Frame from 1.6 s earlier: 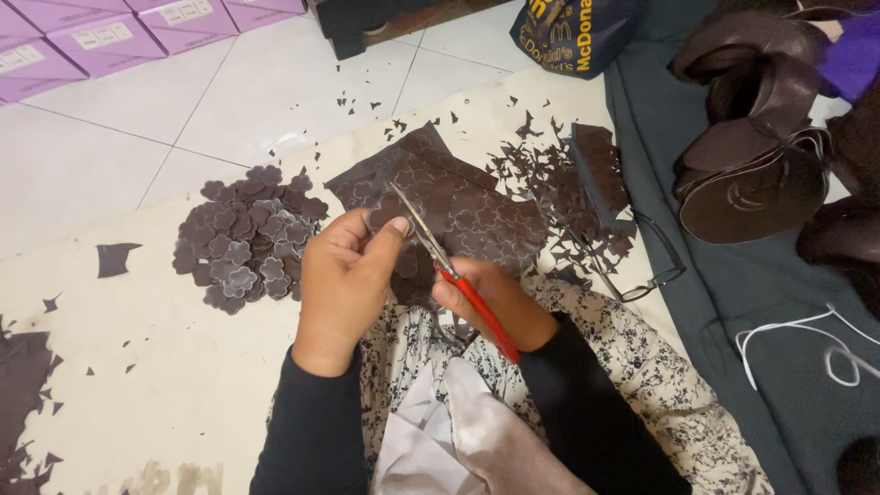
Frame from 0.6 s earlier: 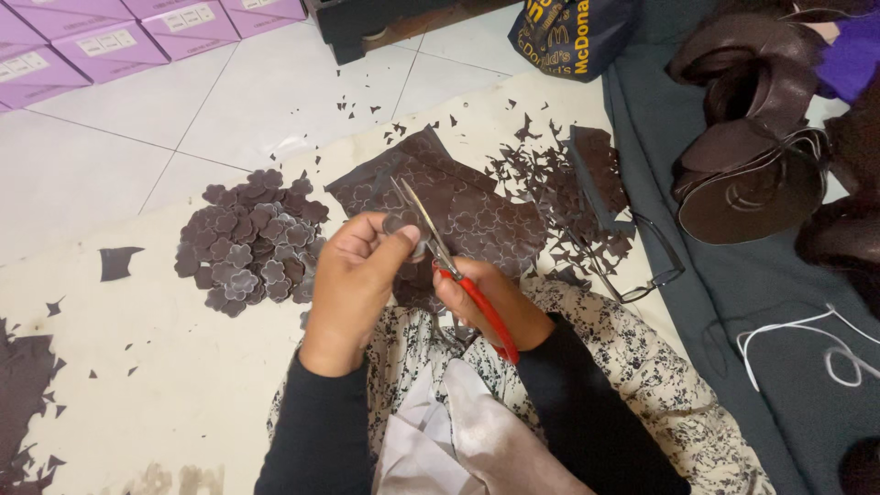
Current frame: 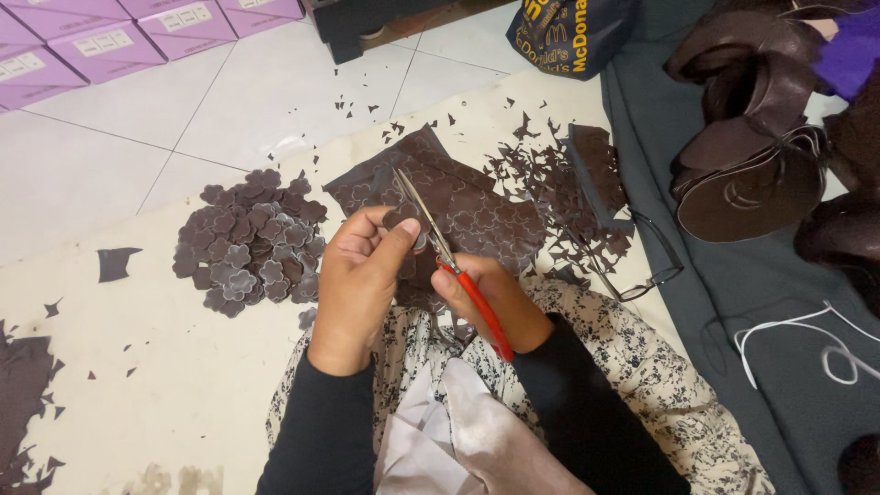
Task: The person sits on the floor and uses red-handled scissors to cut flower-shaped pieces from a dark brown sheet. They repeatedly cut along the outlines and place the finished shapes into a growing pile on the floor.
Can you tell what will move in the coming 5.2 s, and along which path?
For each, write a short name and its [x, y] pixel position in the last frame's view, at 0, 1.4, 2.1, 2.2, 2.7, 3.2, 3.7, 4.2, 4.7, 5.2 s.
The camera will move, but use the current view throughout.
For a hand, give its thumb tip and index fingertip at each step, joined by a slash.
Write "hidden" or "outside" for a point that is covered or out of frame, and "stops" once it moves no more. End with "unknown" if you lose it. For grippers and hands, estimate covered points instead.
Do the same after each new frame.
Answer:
red-handled scissors: [451, 263] [446, 263] [443, 267] [443, 267] [446, 268] [443, 270] [452, 261] [525, 227] [505, 240] [485, 233]
brown flower-shaped piece: [404, 224] [388, 226] [389, 229] [390, 229] [388, 226] [379, 221] [377, 223] [275, 231] hidden hidden
left hand: [408, 226]/[411, 221] [397, 226]/[395, 215] [407, 233]/[399, 223] [408, 232]/[399, 226] [396, 224]/[404, 224] [391, 222]/[398, 224] [388, 226]/[397, 221] [288, 214]/[282, 208] [429, 250]/[398, 222] [397, 250]/[398, 239]
right hand: [435, 276]/[458, 298] [433, 281]/[438, 296] [429, 295]/[444, 299] [429, 294]/[444, 300] [431, 284]/[450, 299] [428, 287]/[453, 303] [439, 282]/[448, 296] [522, 222]/[507, 261] [494, 233]/[492, 267] [470, 234]/[473, 261]

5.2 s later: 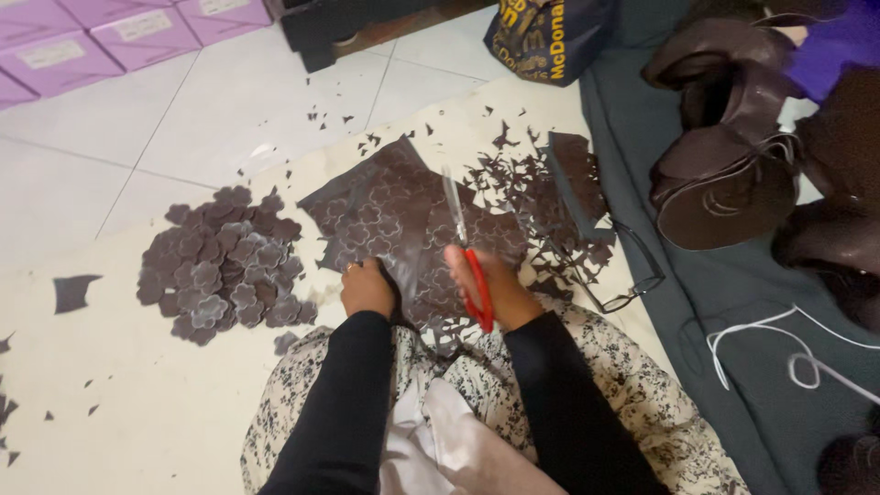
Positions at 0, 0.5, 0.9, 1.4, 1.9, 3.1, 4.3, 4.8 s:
red-handled scissors: [466, 249] [450, 254] [452, 261] [484, 220] [554, 219] [457, 257] [460, 269] [457, 268]
brown flower-shaped piece: hidden hidden hidden [413, 239] [422, 199] [401, 194] [391, 210] [393, 211]
left hand: [377, 266]/[377, 254] [383, 265]/[387, 252] [387, 269]/[385, 266] [402, 238]/[396, 232] [423, 209]/[423, 189] [407, 200]/[402, 198] [401, 213]/[396, 211] [406, 217]/[397, 206]
right hand: [450, 251]/[455, 278] [434, 262]/[451, 290] [436, 269]/[454, 296] [440, 243]/[455, 241] [477, 250]/[494, 242] [439, 265]/[444, 286] [440, 285]/[451, 297] [442, 290]/[449, 296]

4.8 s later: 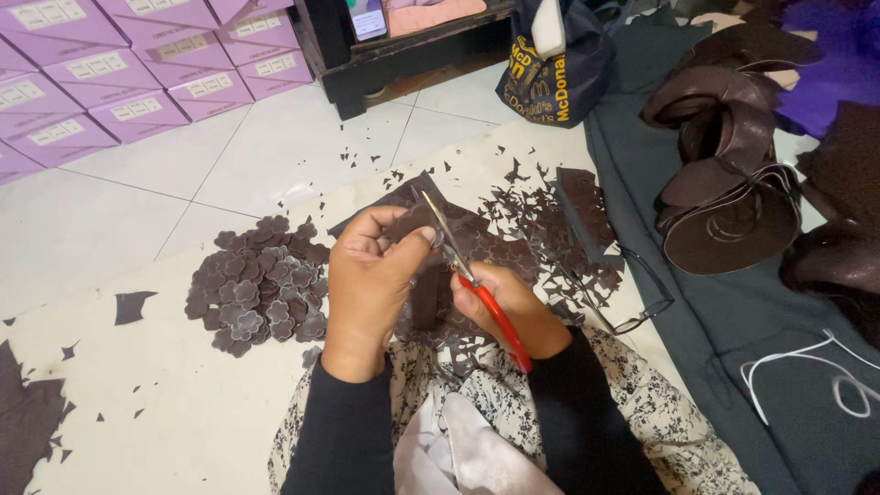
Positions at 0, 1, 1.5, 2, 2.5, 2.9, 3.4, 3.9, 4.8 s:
brown flower-shaped piece: [414, 226] [425, 221] [398, 222] [393, 221] [401, 223] [402, 224] [395, 225] [396, 234] [419, 230]
left hand: [424, 231]/[417, 221] [426, 227]/[416, 227] [402, 222]/[399, 215] [407, 225]/[398, 205] [414, 228]/[390, 199] [417, 228]/[391, 204] [411, 230]/[383, 209] [412, 243]/[390, 220] [430, 230]/[429, 228]
right hand: [455, 295]/[462, 305] [444, 279]/[448, 302] [440, 284]/[455, 309] [452, 281]/[454, 299] [444, 297]/[456, 311] [449, 294]/[463, 312] [448, 294]/[470, 313] [448, 303]/[466, 317] [447, 282]/[435, 282]

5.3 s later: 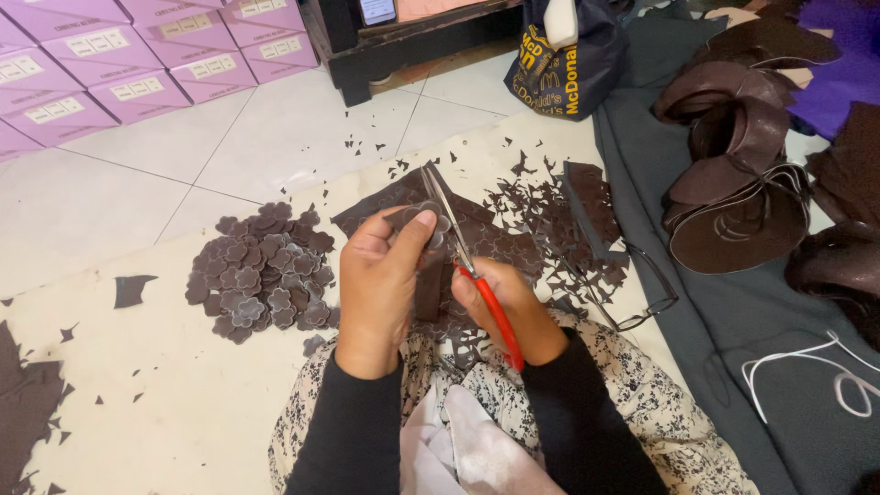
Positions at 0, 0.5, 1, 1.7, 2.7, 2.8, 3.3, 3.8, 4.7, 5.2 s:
brown flower-shaped piece: [419, 223] [407, 223] [405, 228] [405, 211] [407, 212] [407, 212] [415, 219] [416, 216] [405, 223] [410, 217]
left hand: [424, 219]/[428, 212] [413, 218]/[416, 215] [418, 224]/[422, 225] [417, 216]/[403, 199] [416, 223]/[387, 189] [416, 222]/[389, 188] [419, 221]/[402, 224] [418, 216]/[408, 219] [411, 226]/[416, 228] [414, 221]/[420, 220]
right hand: [455, 278]/[465, 299] [446, 282]/[454, 300] [452, 287]/[471, 307] [450, 278]/[469, 303] [445, 286]/[459, 305] [446, 284]/[461, 304] [443, 277]/[453, 298] [439, 275]/[442, 294] [444, 282]/[467, 302] [446, 281]/[460, 299]

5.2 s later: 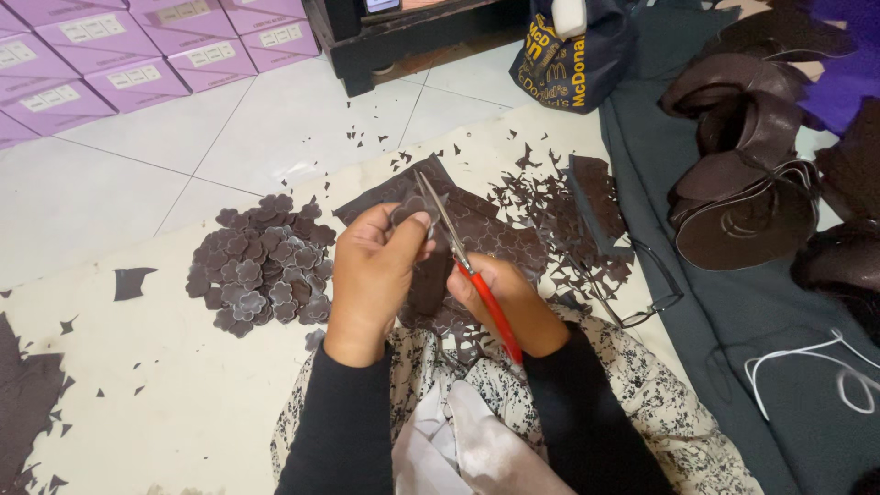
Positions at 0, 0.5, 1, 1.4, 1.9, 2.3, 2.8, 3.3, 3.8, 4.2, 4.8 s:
brown flower-shaped piece: [415, 212] [408, 212] [409, 216] [410, 215] [422, 213] [427, 214] [435, 204] [403, 205] [408, 214] stops
left hand: [419, 216]/[426, 214] [414, 215]/[423, 217] [419, 221]/[424, 229] [416, 219]/[420, 224] [427, 220]/[431, 221] [438, 219]/[437, 218] [442, 212]/[441, 215] [407, 210]/[407, 208] [411, 219]/[413, 225] stops
right hand: [452, 277]/[465, 296] [448, 278]/[468, 299] [451, 280]/[470, 301] [450, 286]/[464, 302] [455, 280]/[462, 300] [459, 273]/[458, 290] [453, 266]/[443, 278] [453, 275]/[455, 294] [447, 284]/[449, 302] [450, 283]/[451, 302] [449, 284]/[458, 305]

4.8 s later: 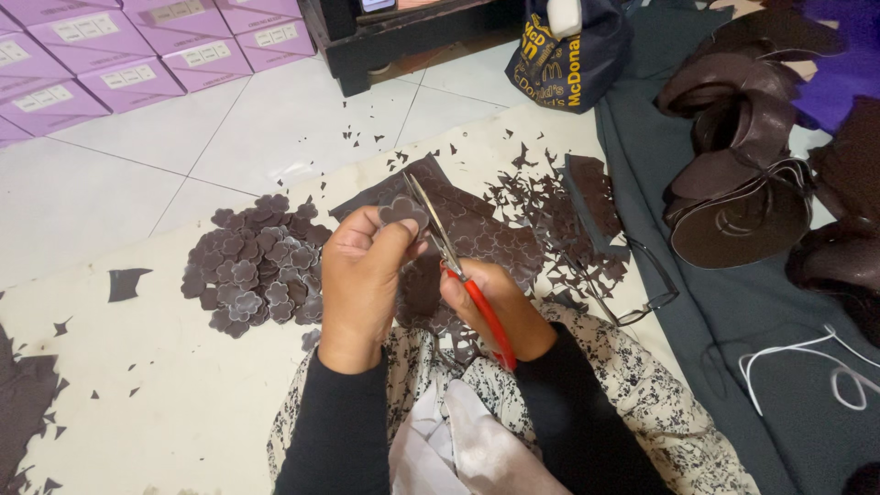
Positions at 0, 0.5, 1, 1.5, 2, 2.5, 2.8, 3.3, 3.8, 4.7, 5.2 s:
red-handled scissors: [457, 268] [452, 270] [452, 271] [455, 273] [457, 268] [455, 265] [454, 266] [452, 268] [454, 274] [485, 247] [516, 232]
brown flower-shaped piece: [403, 216] [394, 210] [398, 217] [396, 214] [404, 212] [411, 213] [407, 211] [399, 219] [386, 225] [382, 214] hidden
left hand: [406, 220]/[409, 221] [395, 214]/[402, 214] [402, 223]/[407, 222] [397, 218]/[404, 220] [409, 219]/[411, 221] [416, 218]/[416, 224] [408, 217]/[413, 215] [408, 216]/[413, 217] [399, 224]/[404, 226] [391, 221]/[392, 211] [271, 212]/[203, 229]
right hand: [446, 283]/[455, 304] [439, 285]/[456, 305] [441, 294]/[452, 305] [443, 290]/[457, 307] [447, 288]/[454, 305] [440, 279]/[446, 298] [435, 278]/[448, 299] [439, 284]/[451, 304] [442, 291]/[465, 311] [462, 256]/[466, 277] [486, 243]/[498, 268]

